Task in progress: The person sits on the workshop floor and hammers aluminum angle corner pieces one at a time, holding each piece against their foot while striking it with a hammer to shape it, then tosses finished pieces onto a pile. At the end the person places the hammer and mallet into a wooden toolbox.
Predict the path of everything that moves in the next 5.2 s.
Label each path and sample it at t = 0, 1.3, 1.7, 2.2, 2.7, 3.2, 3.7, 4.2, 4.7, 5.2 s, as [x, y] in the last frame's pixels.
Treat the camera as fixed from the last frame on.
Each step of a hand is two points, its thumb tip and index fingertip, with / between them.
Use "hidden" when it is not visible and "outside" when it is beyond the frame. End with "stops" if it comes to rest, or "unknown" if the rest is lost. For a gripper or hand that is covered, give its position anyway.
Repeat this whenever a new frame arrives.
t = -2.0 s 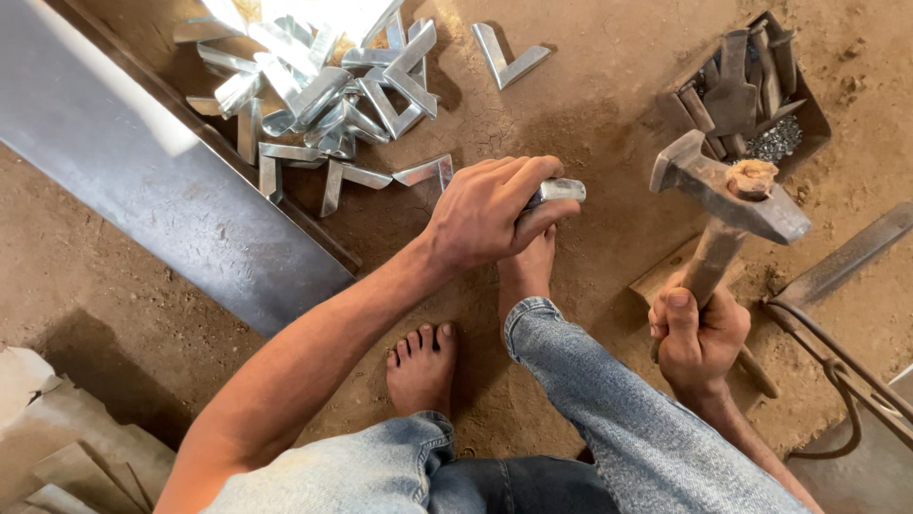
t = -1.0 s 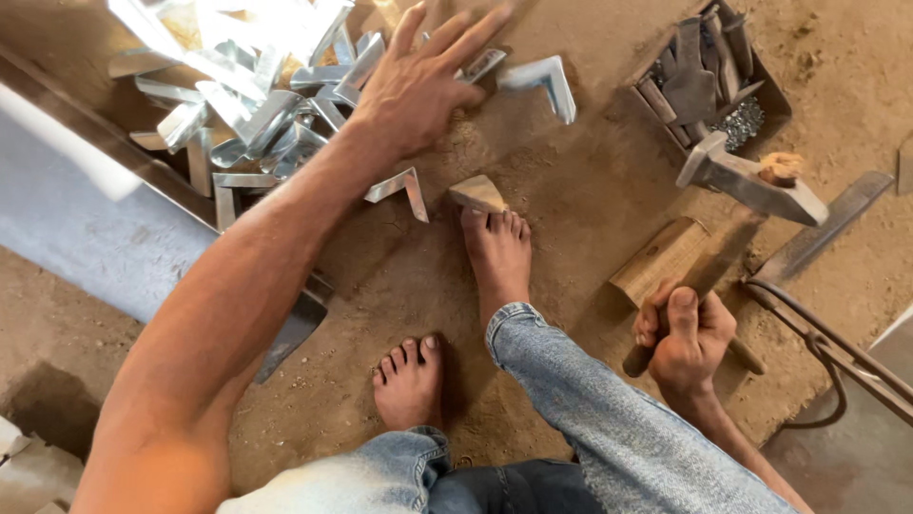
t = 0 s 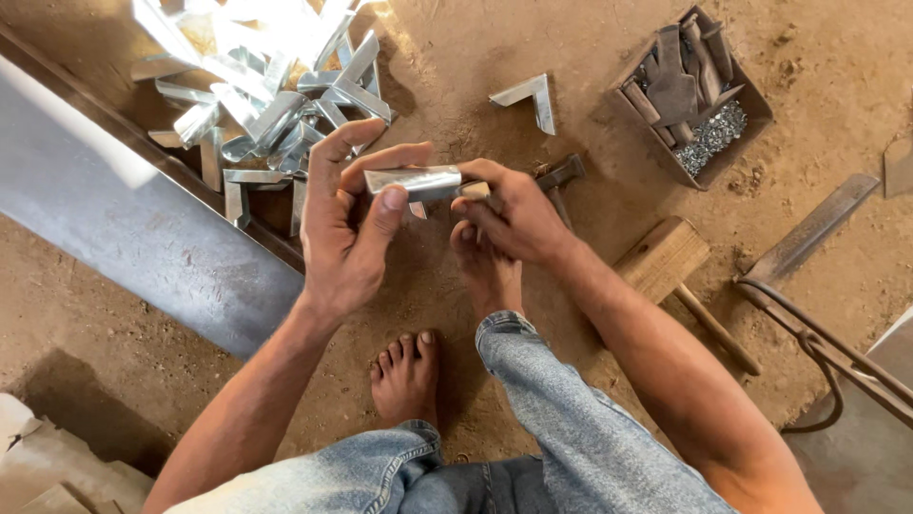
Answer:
steel hammer with wooden handle: [556, 197] [562, 216] [668, 231] [579, 209] [571, 264] [679, 232] [624, 213] [587, 227] [626, 230] [671, 233]
small tapered metal stake: [475, 191] hidden hidden hidden hidden hidden hidden hidden hidden [475, 223]
aluminum corner piece: [414, 183] [482, 195] [481, 201] [476, 201] [483, 202] [483, 211] [488, 201] [484, 198] [428, 110] [428, 110]
aluminum corner piece: [418, 208] [418, 208] [418, 208] [418, 208] [418, 208] [418, 208] [418, 208] [418, 208] [425, 187] [431, 171]
left hand: [399, 189]/[376, 128] [499, 210]/[490, 131] [509, 221]/[505, 173] [509, 219]/[505, 185] [498, 219]/[501, 176] [495, 228]/[495, 187] [511, 219]/[513, 192] [504, 224]/[513, 166] [464, 121]/[459, 73] [422, 176]/[420, 153]
right hand: [459, 207]/[450, 175] [560, 263]/[587, 227] [647, 272]/[655, 258] [591, 258]/[614, 241] [602, 279]/[621, 271] [664, 281]/[675, 284] [623, 269]/[642, 267] [608, 281]/[621, 270] unknown

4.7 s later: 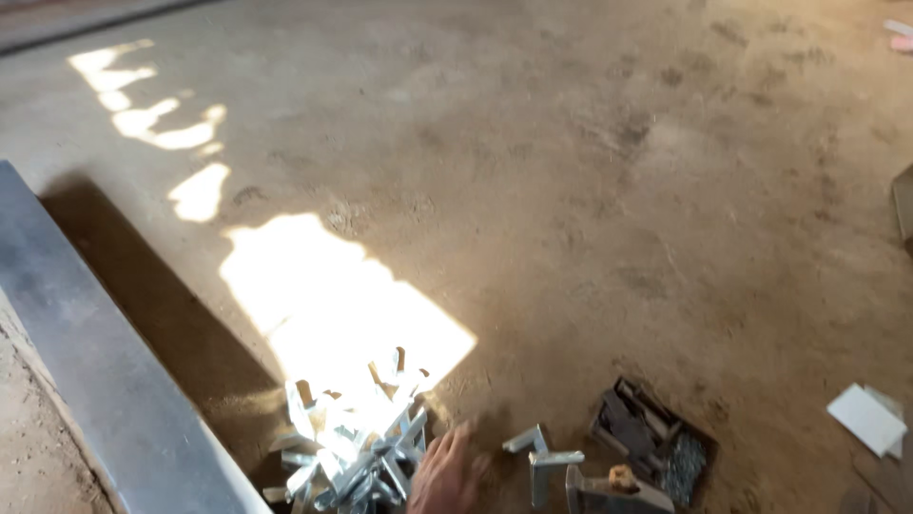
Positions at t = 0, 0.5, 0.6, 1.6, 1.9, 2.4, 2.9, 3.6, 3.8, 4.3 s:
aluminum corner piece: [545, 465] [545, 465] [545, 465] [545, 465] [545, 465] [545, 465] [545, 465] [545, 465] [545, 465] [491, 487]
aluminum corner piece: [447, 511] [462, 504] [471, 483] outside outside outside outside outside [534, 450] [498, 453]
left hand: [484, 465]/[478, 431] [455, 513]/[453, 494] outside/[472, 484] outside outside/[514, 513] outside/[505, 500] outside outside/[522, 468] [528, 465]/[496, 408] [493, 467]/[479, 449]

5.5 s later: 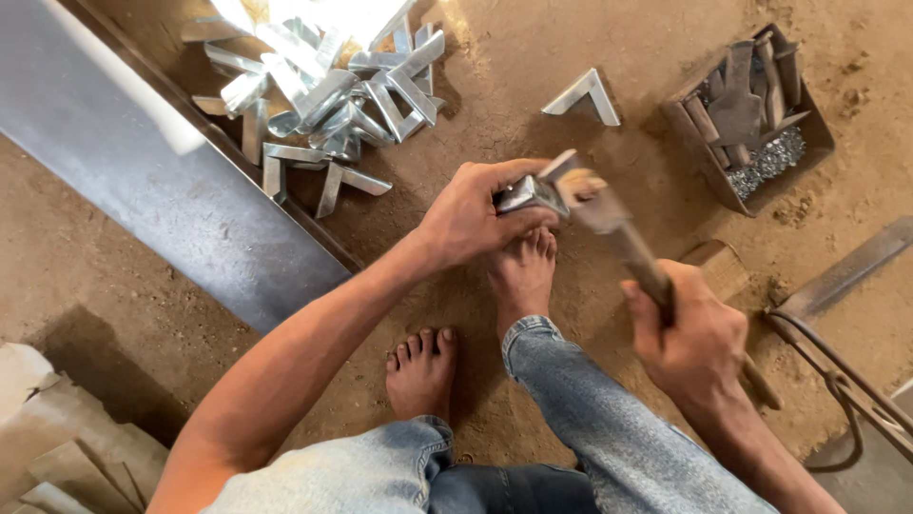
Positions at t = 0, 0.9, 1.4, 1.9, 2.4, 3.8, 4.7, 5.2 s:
steel hammer with wooden handle: [628, 246] [742, 246] [722, 238] [767, 256] [727, 280] [612, 244] [719, 242] [728, 242]
aluminum corner piece: [528, 196] [578, 162] [560, 4] stops
aluminum corner piece: [534, 191] [580, 155] outside stops
aluminum corner piece: [408, 76] [408, 76] [431, 48] [528, 196] [530, 202] [519, 194] [620, 121] [620, 121]
aluminum corner piece: [395, 120] [395, 120] [395, 120] [395, 120] [395, 120] [395, 120] [475, 162] [530, 190]
left hand: [547, 220]/[555, 163] [592, 180]/[596, 94] [429, 64]/[406, 38] [557, 215]/[557, 179] [552, 219]/[553, 195] [541, 209]/[555, 171] [412, 146]/[411, 149] [566, 203]/[575, 151]
right hand: [636, 290]/[654, 286] [700, 289]/[696, 297] [690, 297]/[681, 301] [715, 319]/[701, 312] [665, 295]/[672, 293] [627, 292]/[648, 284] [676, 305]/[671, 307] [695, 300]/[688, 296]

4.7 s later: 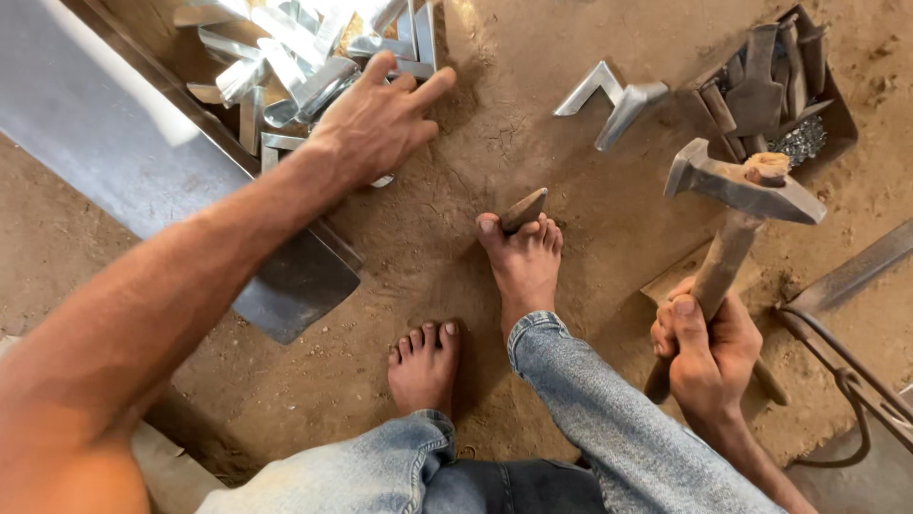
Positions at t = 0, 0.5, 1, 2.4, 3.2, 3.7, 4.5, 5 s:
steel hammer with wooden handle: [733, 238] [745, 240] [746, 236] [641, 243] [778, 236] [746, 231] [861, 291] [647, 249]
aluminum corner piece: [479, 153] [539, 186] [542, 191] [533, 185] [591, 188] [520, 137] stops
aluminum corner piece: hidden [378, 118] [378, 118] [378, 118] [378, 118] [409, 127] [544, 187] [531, 191]
left hand: [415, 136]/[413, 139] [575, 198]/[586, 144] [555, 210]/[559, 182] [562, 202]/[566, 174] [594, 167]/[585, 166] [415, 91]/[395, 88] [566, 204]/[569, 146] [557, 203]/[557, 168]
right hand: [687, 303]/[681, 305] [707, 300]/[701, 296] [676, 276]/[702, 265] [653, 291]/[677, 270] [710, 301]/[705, 307] [692, 302]/[685, 304] [744, 332]/[736, 325] [655, 299]/[677, 296]

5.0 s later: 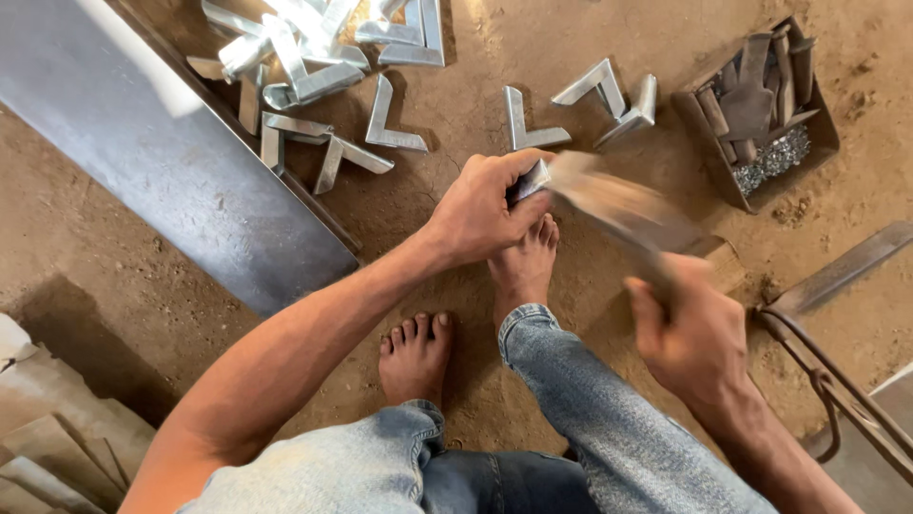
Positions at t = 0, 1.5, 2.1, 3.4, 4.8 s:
steel hammer with wooden handle: [642, 243] [666, 252] [719, 224] [647, 210] [670, 206]
aluminum corner piece: [534, 180] [548, 180] [518, 63] stops
aluminum corner piece: [384, 127] [384, 127] [410, 138] [535, 175] [544, 176]
left hand: [557, 195]/[558, 161] [563, 206]/[582, 133] [427, 93]/[381, 50] [558, 194]/[551, 164] [565, 196]/[572, 165]
right hand: [648, 291]/[669, 289] [640, 288]/[660, 281] [673, 290]/[666, 295] [651, 280]/[676, 263] [658, 283]/[675, 281]

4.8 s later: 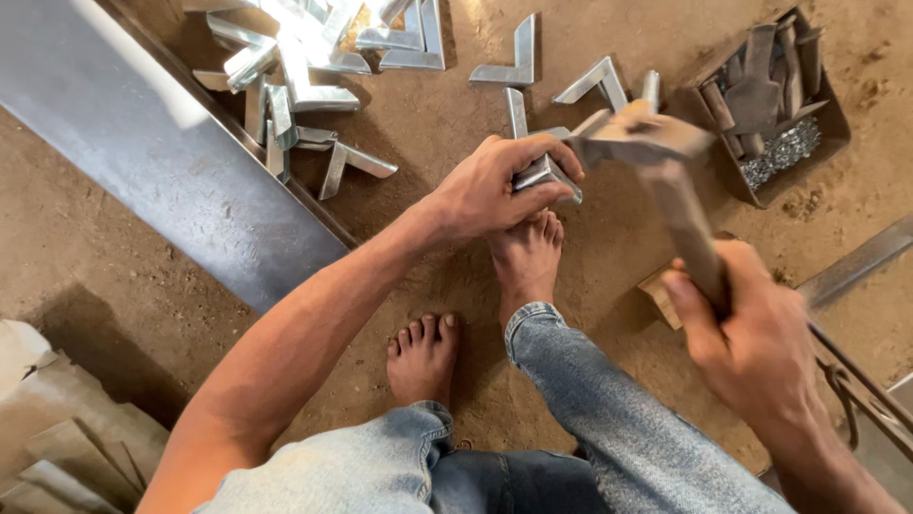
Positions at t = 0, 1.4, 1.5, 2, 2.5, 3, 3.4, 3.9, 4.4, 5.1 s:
steel hammer with wooden handle: [675, 203] [711, 215] [704, 221] [699, 227] [711, 228] [865, 393] [696, 307] [655, 266] [815, 344] [613, 280]
small tapered metal stake: hidden [539, 205] [538, 218] [525, 225] [525, 225] hidden hidden hidden hidden hidden
aluminum corner piece: [546, 176] [546, 39] stops
aluminum corner piece: [389, 9] [389, 9] [389, 9] outside [443, 11] [550, 222] [550, 224] [548, 217] [556, 223] [542, 213]
left hand: [567, 195]/[574, 164] [544, 215]/[545, 202] [544, 227]/[545, 214] [397, 66]/[439, 38] [490, 73]/[459, 12] [567, 247]/[568, 205] [566, 246]/[567, 206] [551, 244]/[564, 187] [567, 237]/[579, 205] [547, 239]/[577, 181]
right hand: [664, 280]/[681, 278] [662, 284]/[660, 286] [657, 285]/[655, 289] [654, 288]/[650, 291] [665, 294]/[666, 296] [766, 382]/[742, 338] [678, 334]/[686, 332] [655, 310]/[668, 309] [710, 352]/[710, 338] [634, 312]/[660, 303]

